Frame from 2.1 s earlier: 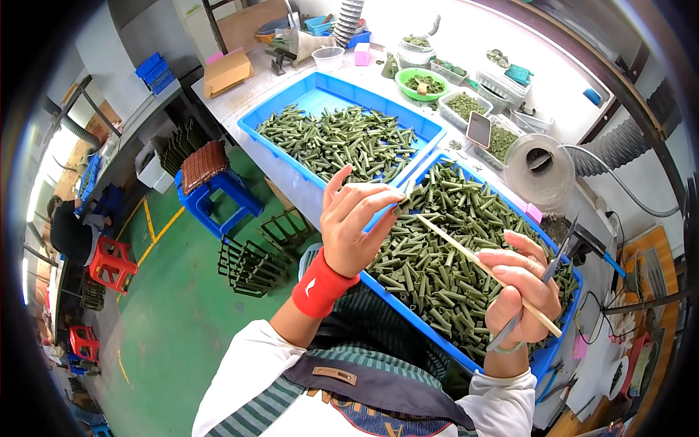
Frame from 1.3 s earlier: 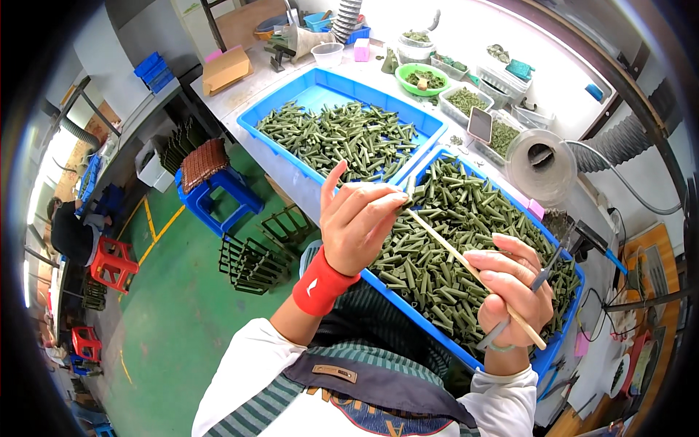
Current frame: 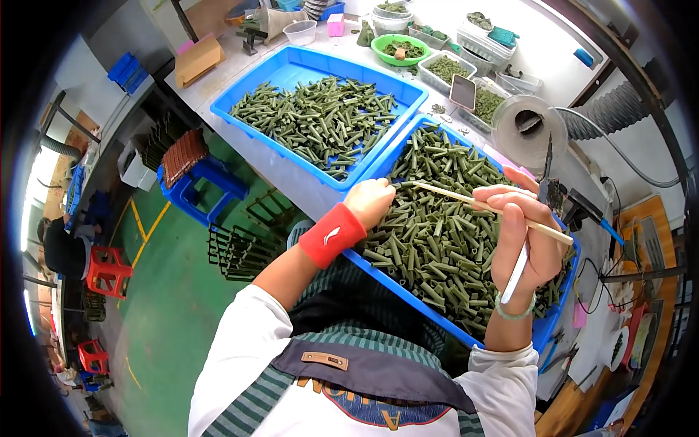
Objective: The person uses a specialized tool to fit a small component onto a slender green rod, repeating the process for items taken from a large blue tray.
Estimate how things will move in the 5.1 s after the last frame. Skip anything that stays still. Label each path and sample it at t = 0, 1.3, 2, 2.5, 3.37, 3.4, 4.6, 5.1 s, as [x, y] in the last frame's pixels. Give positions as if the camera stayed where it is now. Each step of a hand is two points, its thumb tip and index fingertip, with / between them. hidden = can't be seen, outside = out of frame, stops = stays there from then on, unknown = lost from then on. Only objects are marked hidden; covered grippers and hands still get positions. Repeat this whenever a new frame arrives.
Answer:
pointed wooden stick: [494, 208] [463, 252] [455, 255] [451, 248] [454, 246] [455, 249] [470, 250] [450, 244]
slim metal scalpel: [534, 224] [531, 280] [516, 278] [507, 261] [496, 252] [500, 255] [520, 259] [485, 245]
small green tapered rod: [395, 187] [384, 167] [389, 169] [385, 172] [395, 180] stops
left hand: [384, 200]/[385, 198] [373, 182]/[376, 162] [373, 180]/[380, 161] [373, 183]/[381, 166] [374, 191]/[388, 174] stops
right hand: [502, 197]/[494, 198] [480, 304]/[476, 257] [454, 288]/[454, 262] [446, 267]/[446, 251] [431, 258]/[452, 237] [431, 260]/[453, 240] [441, 253]/[465, 238] [417, 245]/[435, 227]

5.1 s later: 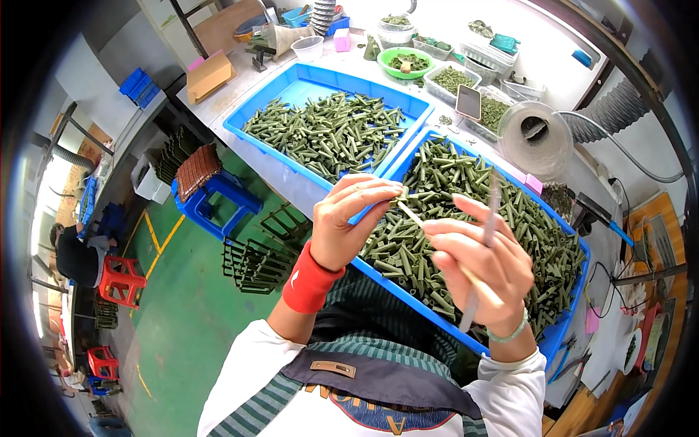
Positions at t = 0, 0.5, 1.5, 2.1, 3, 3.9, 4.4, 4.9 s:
pointed wooden stick: [450, 251] [467, 258] [455, 258] [457, 259] [461, 253] [452, 260] [467, 266] [465, 267]
slim metal scalpel: [485, 251] [524, 268] [507, 267] [511, 269] [507, 254] [496, 265] [530, 277] [524, 280]
small green tapered rod: [401, 194] [390, 192] stops
left hand: [385, 203]/[396, 189] [377, 201]/[387, 183] [374, 200]/[383, 183] unknown
right hand: [419, 254]/[435, 236] [450, 276]/[467, 254] [426, 276]/[450, 253] [427, 273]/[453, 251] [437, 256]/[451, 245] [430, 265]/[443, 250] [451, 289]/[469, 261] [445, 288]/[465, 262]

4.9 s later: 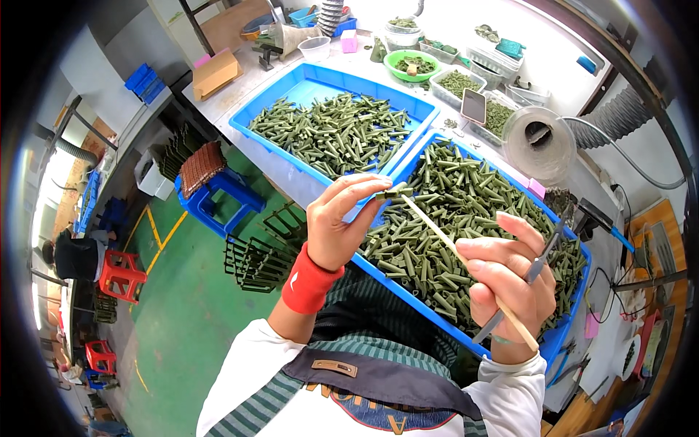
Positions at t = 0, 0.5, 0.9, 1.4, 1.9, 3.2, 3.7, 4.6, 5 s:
pointed wooden stick: [471, 267] [488, 247] [499, 239] [501, 239] [496, 237] [460, 256] [451, 262] [468, 254] [464, 258]
slim metal scalpel: [528, 280] [539, 263] [547, 258] [548, 254] [542, 252] [513, 268] [502, 278] [517, 261] [517, 275]
small green tapered rod: hidden hidden hidden hidden [386, 186] [396, 187] [401, 187] stops
left hand: [376, 199]/[384, 183] [374, 188]/[379, 171] [404, 197]/[403, 188] [400, 211]/[409, 206] [383, 184]/[388, 171] [395, 196]/[397, 179] [394, 199]/[399, 182] stops
right hand: [451, 287]/[470, 262] [481, 254]/[492, 240] [499, 242]/[505, 234] [496, 237]/[505, 231] [494, 229]/[498, 228] [450, 275]/[461, 257] [425, 285]/[450, 259] [445, 265]/[465, 247] [437, 277]/[461, 253]

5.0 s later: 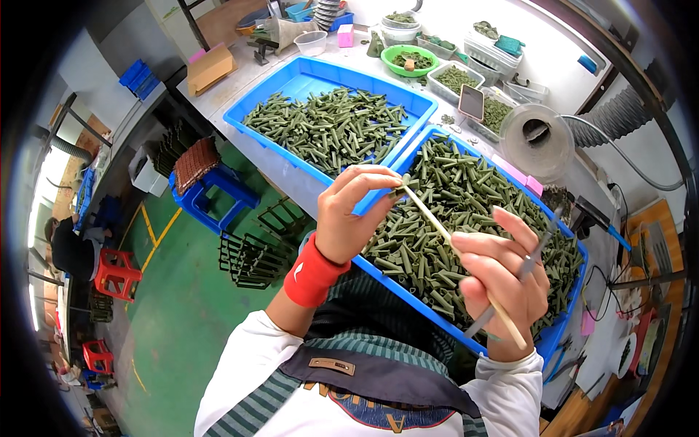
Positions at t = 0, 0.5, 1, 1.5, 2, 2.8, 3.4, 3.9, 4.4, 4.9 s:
slim metal scalpel: [520, 276] [511, 267] [514, 273] [531, 279] [512, 273] [523, 275] [493, 256] [493, 255] [506, 264] [532, 269]
right hand: [439, 277]/[464, 254] [431, 277]/[456, 252] [432, 282]/[461, 256] [453, 284]/[473, 259] [437, 277]/[458, 254] [450, 283]/[467, 259] [432, 261]/[449, 246] [431, 257]/[448, 242] [434, 264]/[454, 251] [455, 264]/[478, 247]

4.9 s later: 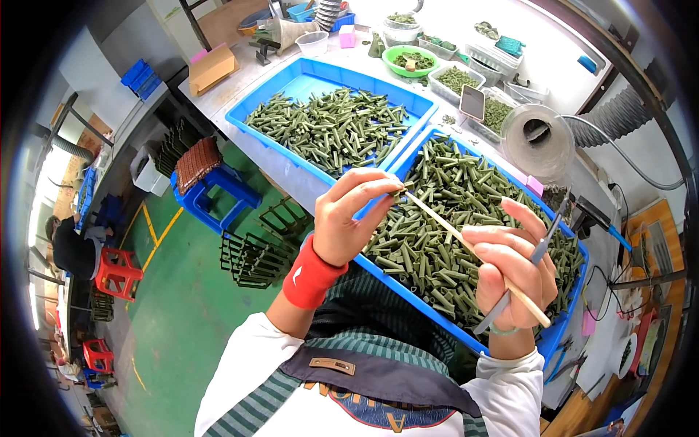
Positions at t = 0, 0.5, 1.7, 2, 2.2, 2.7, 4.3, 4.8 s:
pointed wooden stick: [477, 253] [466, 250] [461, 263] [456, 267] [434, 258] [439, 248] [522, 243] [518, 246]
slim metal scalpel: [531, 265] [510, 252] [513, 273] [507, 275] [466, 248] [473, 241] [561, 297] [568, 274]
left hand: [385, 198]/[399, 182] [382, 198]/[397, 186] [386, 199]/[391, 183] [385, 200]/[392, 184] [390, 201]/[400, 189] [387, 202]/[400, 190] [385, 201]/[385, 181] [384, 187]/[387, 169]
right hand: [454, 260]/[477, 243] [442, 251]/[459, 239] [437, 281]/[459, 258] [430, 283]/[450, 262] [411, 257]/[428, 243] [421, 246]/[437, 235] [565, 269]/[549, 248] [545, 261]/[536, 245]

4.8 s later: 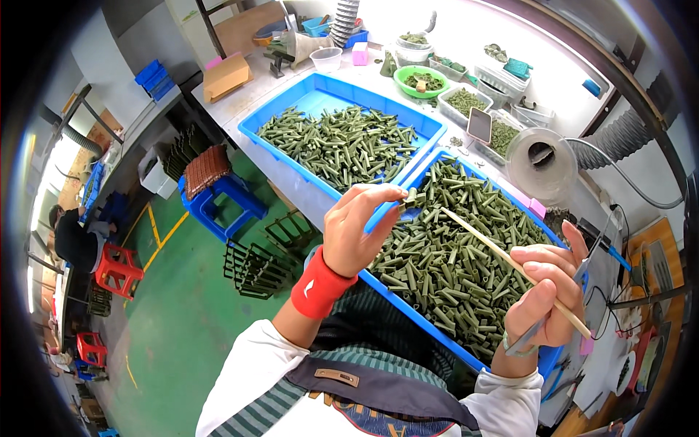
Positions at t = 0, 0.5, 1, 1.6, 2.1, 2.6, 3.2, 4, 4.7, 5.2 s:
pointed wooden stick: [517, 267] [516, 263] [518, 263] [515, 264] [520, 261] [507, 250] [484, 267] [467, 276] [474, 281] [480, 282]
slim metal scalpel: [562, 292] [565, 289] [567, 283] [561, 280] [564, 278] [546, 264] [536, 284] [517, 287] [519, 287] [533, 293]
small green tapered rod: hidden hidden hidden hidden [408, 235] [412, 214] [405, 203] [408, 200] [412, 206] [411, 206]
left hand: [393, 207]/[396, 190] [392, 209]/[393, 201] [401, 218]/[404, 220] [401, 236]/[408, 229] [401, 235]/[406, 227] [408, 225]/[414, 206] [395, 212]/[399, 197] [394, 210]/[403, 196] [399, 213]/[407, 201] [395, 212]/[405, 201]
right hand: [541, 281]/[534, 265] [550, 281]/[532, 262] [533, 269]/[527, 261] [527, 262]/[523, 257] [529, 257]/[528, 255] [511, 243]/[511, 242] [497, 285]/[493, 262] [457, 292]/[466, 272] [449, 294]/[472, 272] [456, 303]/[480, 277]

